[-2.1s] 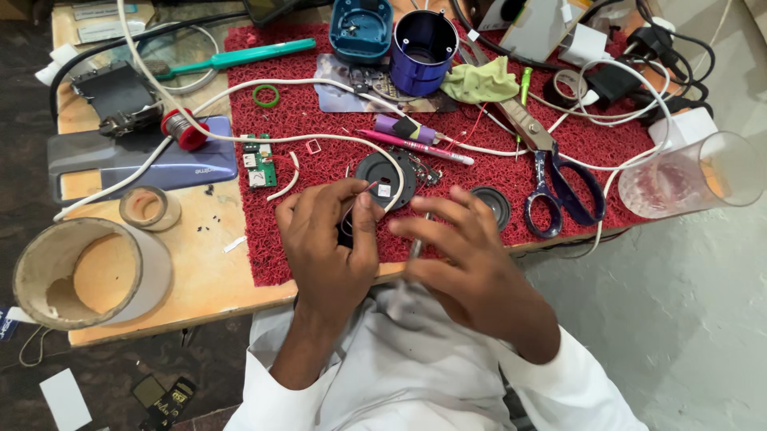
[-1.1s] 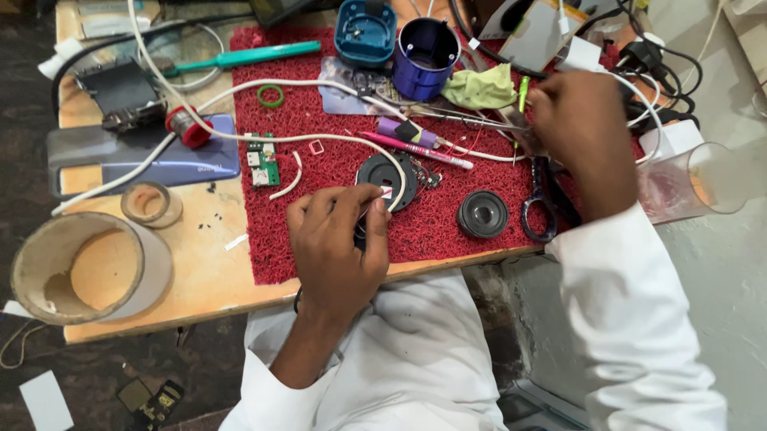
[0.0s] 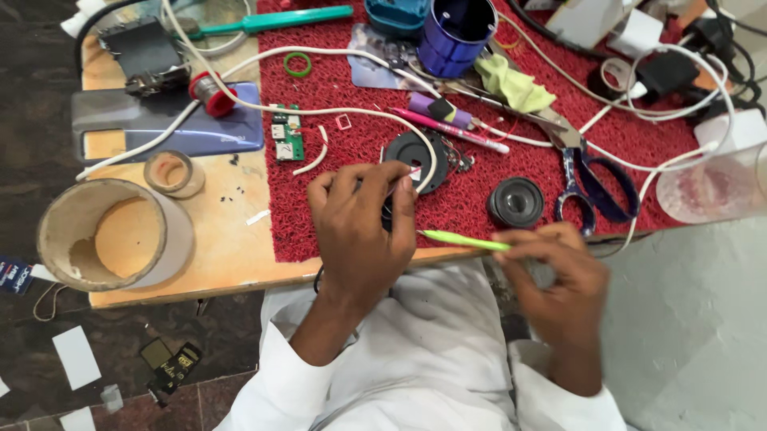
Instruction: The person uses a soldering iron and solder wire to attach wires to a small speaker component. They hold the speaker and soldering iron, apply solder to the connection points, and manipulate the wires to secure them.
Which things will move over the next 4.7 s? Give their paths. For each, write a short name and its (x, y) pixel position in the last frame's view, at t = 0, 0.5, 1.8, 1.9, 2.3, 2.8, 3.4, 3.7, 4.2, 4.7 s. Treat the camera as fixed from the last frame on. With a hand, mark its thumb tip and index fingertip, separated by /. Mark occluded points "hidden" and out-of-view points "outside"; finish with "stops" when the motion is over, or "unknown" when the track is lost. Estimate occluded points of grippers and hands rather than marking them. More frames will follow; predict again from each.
lime green screwdriver: (465, 241) (444, 225) stops
small round speaker driver: (515, 202) (515, 202) (515, 202) (515, 202) (464, 214) (453, 211) (459, 209) (454, 213) (461, 221) (466, 207)
left hand: (408, 181)/(405, 173) (405, 183)/(402, 173) (404, 183)/(402, 171) (405, 184)/(404, 174) (407, 184)/(405, 173) (409, 188)/(404, 178) (414, 192)/(412, 183) (412, 194)/(407, 185) (436, 217)/(434, 211) (457, 210)/(454, 201)
right hand: (496, 252)/(506, 247) (517, 228)/(537, 200) (450, 253)/(471, 182) (449, 253)/(478, 179) (450, 242)/(464, 184) (449, 232)/(461, 180) (452, 225)/(471, 183) (453, 234)/(472, 184) (449, 240)/(461, 190) (458, 225)/(474, 154)

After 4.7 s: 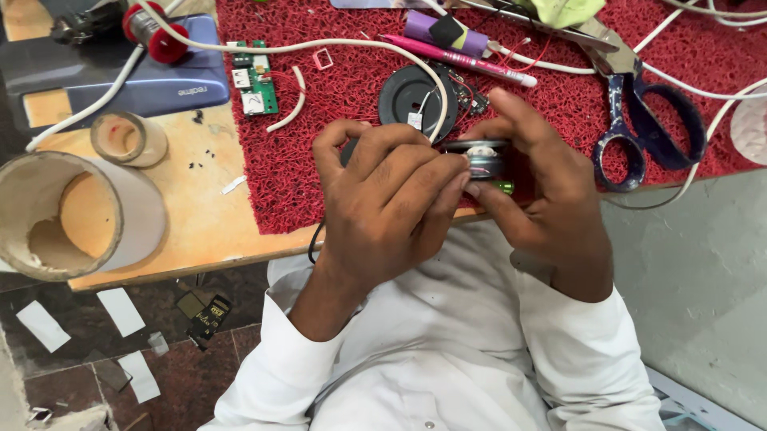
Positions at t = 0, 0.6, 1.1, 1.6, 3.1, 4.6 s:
black round housing with thin wires and strap: (366, 158) (377, 150) (386, 143) (388, 140) hidden (390, 181)
left hand: (464, 170)/(460, 159) (456, 160)/(449, 149) (451, 177)/(445, 165) (454, 176)/(448, 169) (448, 175)/(437, 174) (423, 159)/(412, 154)
right hand: (467, 184)/(489, 89) (463, 198)/(510, 124) (466, 190)/(521, 112) (457, 199)/(509, 116) (457, 189)/(491, 137) (461, 189)/(498, 118)

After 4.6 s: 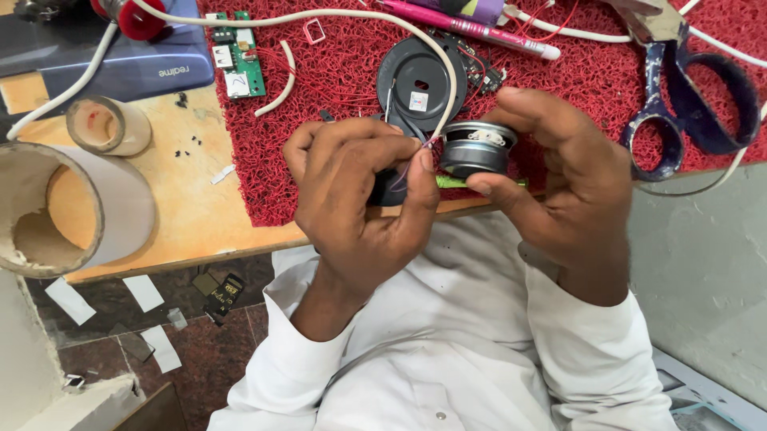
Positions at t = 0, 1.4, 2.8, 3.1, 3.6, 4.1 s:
lime green screwdriver: (455, 182) (519, 176) (563, 165) (547, 163) stops
small round speaker driver: (476, 150) (494, 149) (502, 160) (497, 161) (488, 153) (482, 155)
black round housing with thin wires and strap: (388, 177) (380, 142) (388, 139) (383, 140) (372, 144) (361, 148)
left hand: (428, 151)/(413, 146) (482, 181)/(474, 168) (491, 189)/(479, 183) (489, 192)/(477, 183) (460, 168)/(449, 161) (461, 163)/(451, 156)
right hand: (473, 181)/(518, 98) (535, 180)/(547, 159) (543, 189)/(572, 152) (501, 202)/(554, 145) (481, 181)/(520, 116) (475, 179)/(507, 132)

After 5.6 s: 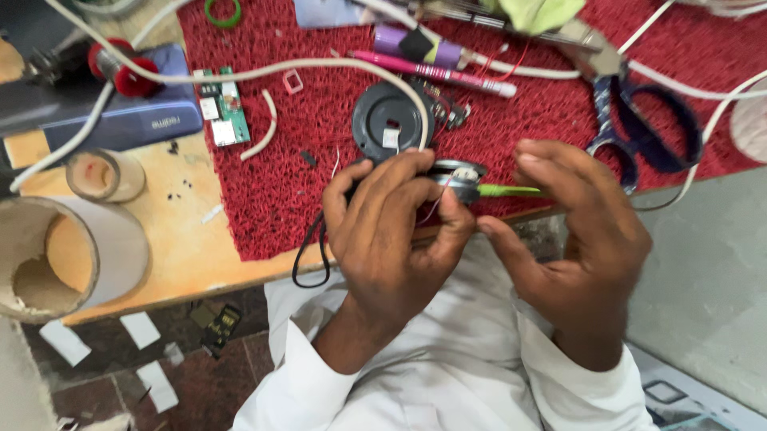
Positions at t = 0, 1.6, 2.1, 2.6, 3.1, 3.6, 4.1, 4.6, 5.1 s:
small round speaker driver: (458, 180) (469, 182) (472, 177) (476, 172) stops
black round housing with thin wires and strap: (364, 187) (379, 172) (385, 161) (387, 179) (386, 158) (385, 159) (386, 159) (406, 163) (399, 159)
left hand: (448, 191)/(432, 188) (453, 192)/(437, 189) (463, 211)/(455, 196) (444, 275)/(438, 256) (472, 229)/(461, 216) (471, 234)/(468, 206) (471, 248)/(459, 207) (452, 242)/(430, 209) (438, 233)/(420, 201)
right hand: (480, 211)/(527, 157) outside unknown

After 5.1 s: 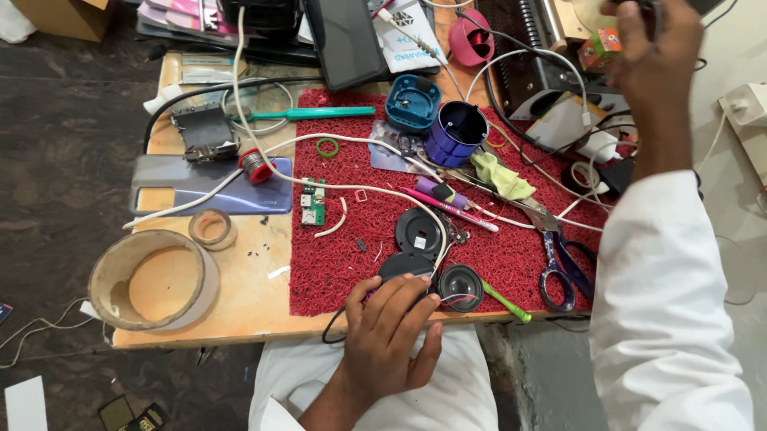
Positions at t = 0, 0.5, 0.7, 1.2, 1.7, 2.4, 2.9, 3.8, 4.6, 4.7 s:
black soldering iron: (648, 14) (720, 274) (652, 295) (546, 278) (535, 270) (536, 262) (540, 262) (577, 243) (575, 389) (568, 387)
red spool of solder wire: (255, 166) (255, 166) (255, 166) (255, 166) (255, 166) (255, 166) (316, 203) (452, 285) (456, 339) (456, 335)
left hand: (437, 325)/(432, 298) (439, 325)/(436, 302) (442, 328)/(439, 306) (433, 334)/(431, 311) (424, 331)/(428, 316) (403, 339)/(400, 315) (269, 184)/(254, 146) (453, 311)/(453, 266) (463, 363)/(462, 322) (466, 358)/(463, 318)
right hand: (631, 10)/(620, 8) (728, 309)/(744, 294) (662, 347)/(673, 314) (556, 310)/(561, 285) (549, 303)/(549, 278) (549, 296)/(553, 274) (552, 300)/(554, 273) (527, 298)/(552, 281) (596, 402)/(566, 395) (590, 398)/(580, 379)

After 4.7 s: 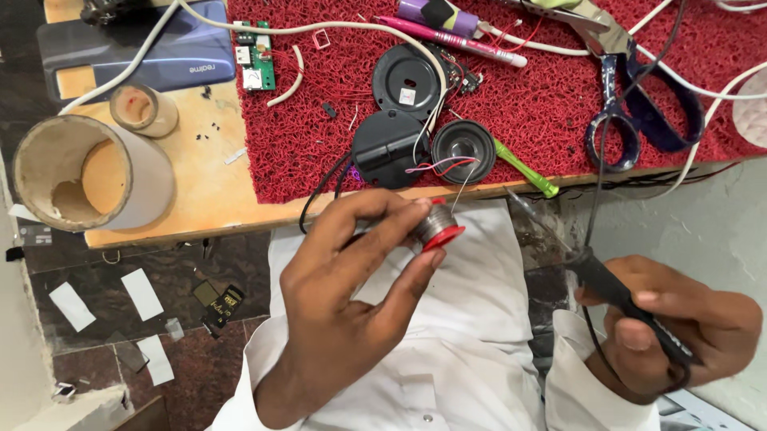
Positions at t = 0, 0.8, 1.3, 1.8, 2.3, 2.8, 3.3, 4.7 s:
black soldering iron: (602, 279) (569, 258) stops
left hand: (433, 254)/(420, 203) (436, 249)/(427, 194) (435, 251)/(427, 197) (437, 254)/(432, 198) stops
right hand: (630, 291)/(622, 268) (597, 293)/(623, 274) stops

